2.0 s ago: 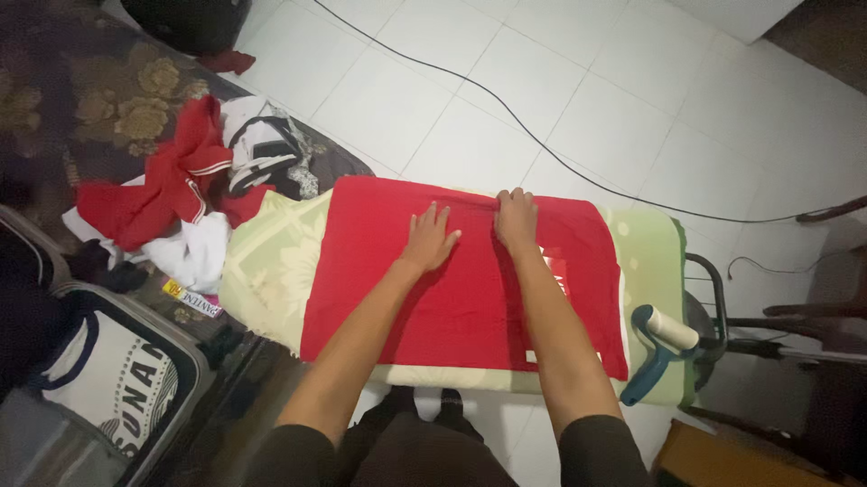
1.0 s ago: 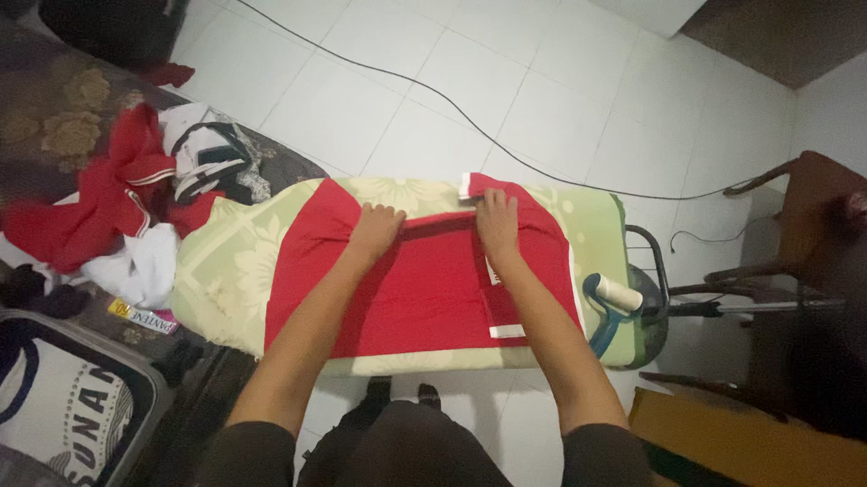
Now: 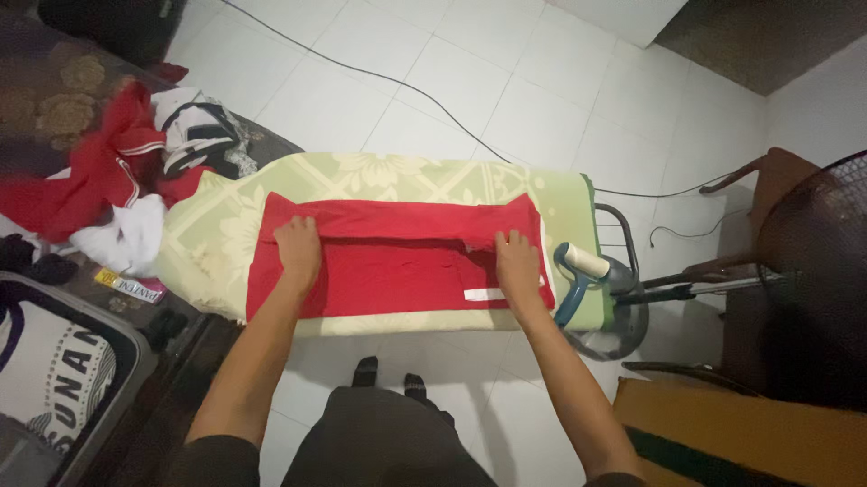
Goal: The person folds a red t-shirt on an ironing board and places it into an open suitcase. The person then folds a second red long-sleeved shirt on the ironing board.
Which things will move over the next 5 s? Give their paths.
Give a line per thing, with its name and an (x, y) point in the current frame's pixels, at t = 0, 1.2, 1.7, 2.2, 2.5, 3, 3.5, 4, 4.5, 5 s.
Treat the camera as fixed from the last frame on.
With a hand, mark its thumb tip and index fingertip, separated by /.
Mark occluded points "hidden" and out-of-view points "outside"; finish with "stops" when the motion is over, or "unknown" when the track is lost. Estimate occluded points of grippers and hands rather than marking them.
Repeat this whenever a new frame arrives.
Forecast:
left hand: (309, 230)/(309, 224) (396, 219)/(392, 202) (394, 212)/(391, 207) (385, 195)/(380, 200) (382, 204)/(378, 205) (334, 200)/(329, 199) (277, 211)/(256, 211) (277, 219)/(273, 207) (281, 203)/(279, 198) (290, 199)/(284, 202)
right hand: (505, 250)/(502, 241) (525, 219)/(538, 221) (528, 217)/(535, 205) (531, 213)/(533, 206) (531, 211)/(532, 208) (511, 201)/(511, 196) (407, 215)/(408, 198) (416, 214)/(417, 204) (429, 201)/(432, 202) (416, 195)/(418, 197)

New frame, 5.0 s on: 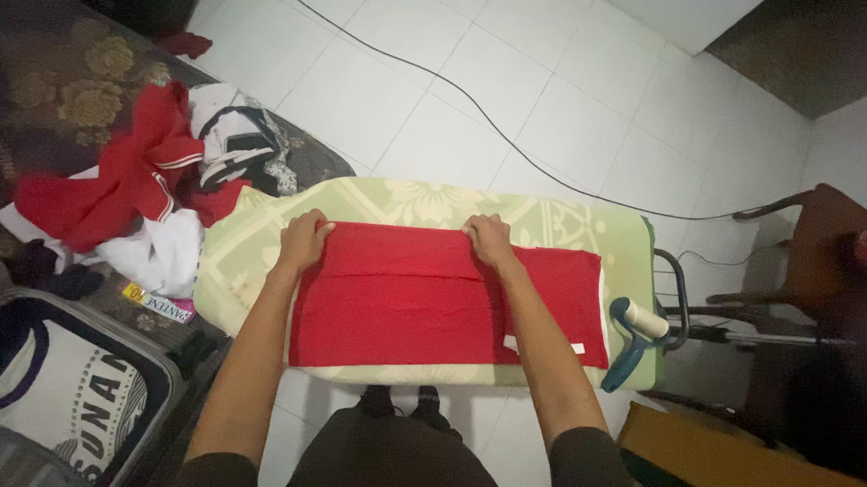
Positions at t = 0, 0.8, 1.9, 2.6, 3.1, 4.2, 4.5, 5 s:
left hand: (332, 225)/(324, 226) (334, 220)/(324, 209) (499, 239)/(491, 236) (500, 240)/(494, 223) (435, 275)/(418, 240) (338, 281)/(341, 271) (341, 281)/(339, 275) (365, 273)/(358, 259)
right hand: (466, 229)/(467, 231) (445, 227)/(448, 227) (578, 248)/(579, 246) (539, 261)/(558, 239) (550, 260)/(575, 241) (514, 300)/(517, 287) (507, 306)/(512, 293) (480, 286)/(494, 264)

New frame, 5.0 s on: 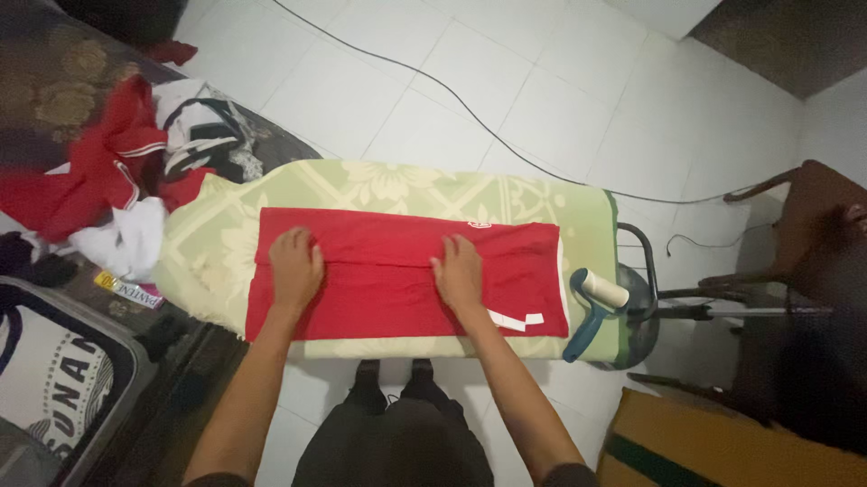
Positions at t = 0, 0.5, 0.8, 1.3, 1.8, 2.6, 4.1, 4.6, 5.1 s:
left hand: (317, 248)/(310, 235) (331, 224)/(292, 207) (350, 228)/(319, 205) (458, 243)/(471, 221) (469, 247)/(475, 222) (496, 323)/(505, 313) (474, 319)/(484, 301) (469, 305)/(474, 298) (472, 241)/(470, 243)
right hand: (433, 259)/(446, 236) (421, 243)/(436, 213) (455, 232)/(466, 214) (546, 217)/(555, 222) (545, 222)/(550, 219) (520, 246)/(530, 226) (528, 300)/(528, 288) (522, 300)/(536, 288) (529, 278)/(536, 275)

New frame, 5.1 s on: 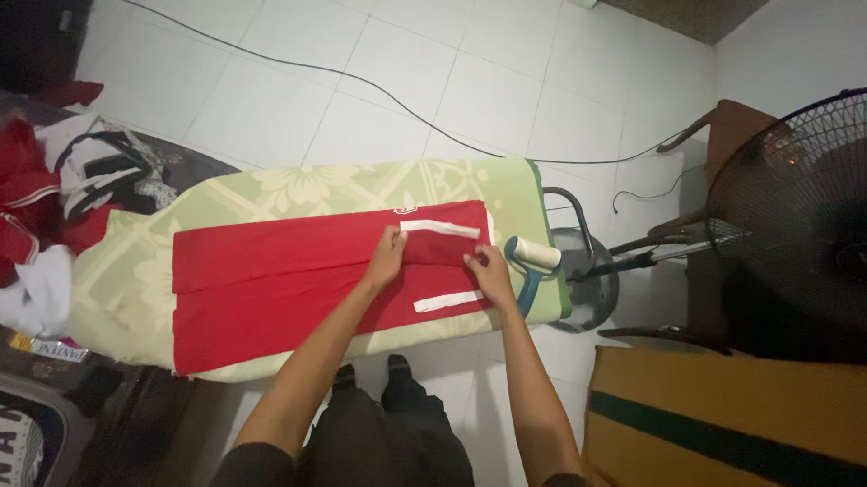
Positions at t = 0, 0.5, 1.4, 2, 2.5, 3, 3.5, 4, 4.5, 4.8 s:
red t-shirt with white trim: (336, 281) (336, 282) (336, 281) (332, 281) (327, 284) (320, 282) (302, 277) (274, 296) (265, 300) (261, 298)
left hand: (405, 230)/(405, 233) (408, 248)/(410, 234) (455, 306)/(443, 259) (472, 309)/(454, 261) (445, 288)/(443, 249) (428, 285)/(431, 259) (369, 277)/(381, 265) (261, 312)/(280, 291) (195, 346)/(200, 334) (189, 354)/(193, 348)
right hand: (468, 257)/(475, 253) (470, 247)/(475, 229) (462, 259)/(496, 249) (464, 249)/(463, 245) (488, 234)/(485, 233) (456, 220)/(455, 196) (415, 203)/(399, 179) (273, 234)/(268, 222) (219, 250)/(214, 232) (217, 246)/(204, 231)

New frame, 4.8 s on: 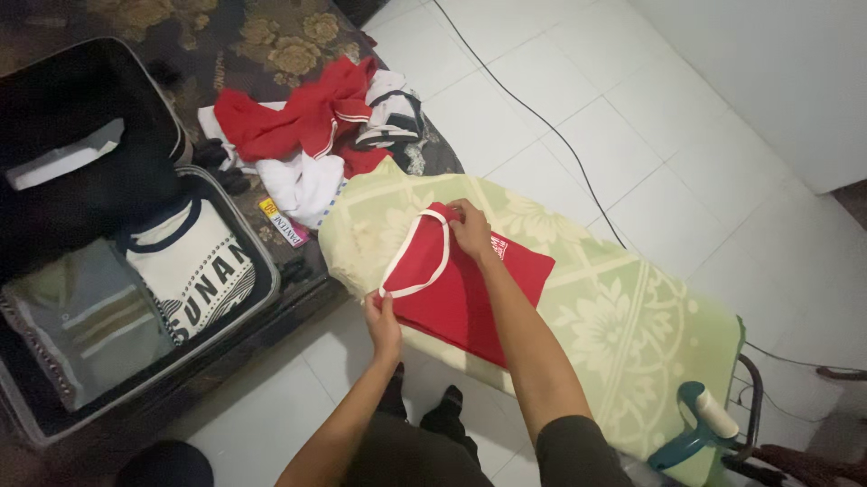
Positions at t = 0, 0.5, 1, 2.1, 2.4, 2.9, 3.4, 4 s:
left hand: (387, 292)/(386, 289) (451, 250)/(448, 224) (435, 213)/(428, 209) (454, 252)/(444, 223) (440, 275)/(436, 245) (417, 252)/(390, 241) (418, 251)/(411, 244) (428, 230)/(419, 216)
right hand: (451, 222)/(450, 204) (473, 249)/(481, 231) (528, 257)/(533, 257) (512, 271)/(540, 253) (460, 293)/(484, 267) (525, 299)/(547, 297) (517, 293)/(531, 290) (524, 300)/(534, 291)

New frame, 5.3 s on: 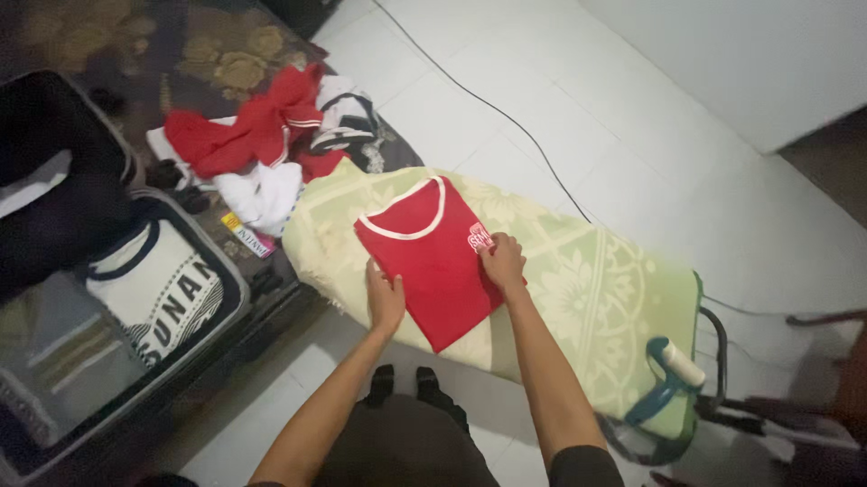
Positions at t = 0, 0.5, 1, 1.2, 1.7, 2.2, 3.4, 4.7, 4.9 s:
red t-shirt with white trim: (433, 264) (438, 265) (443, 270) (443, 272) (396, 284) (290, 300) (201, 284) (205, 282) (207, 280)
left hand: (399, 276)/(373, 258) (411, 281)/(398, 262) (408, 281)/(391, 258) (406, 281)/(390, 256) (355, 297)/(335, 270) (258, 318)/(215, 297) (175, 306)/(128, 297) (280, 307)/(262, 285) (287, 303)/(266, 285)
right hand: (479, 247)/(494, 236) (477, 242)/(476, 214) (477, 244)/(466, 223) (478, 246)/(465, 222) (440, 259)/(423, 231) (338, 272)/(315, 242) (257, 261)/(228, 237) (281, 276)/(282, 267) (280, 272)/(283, 267)

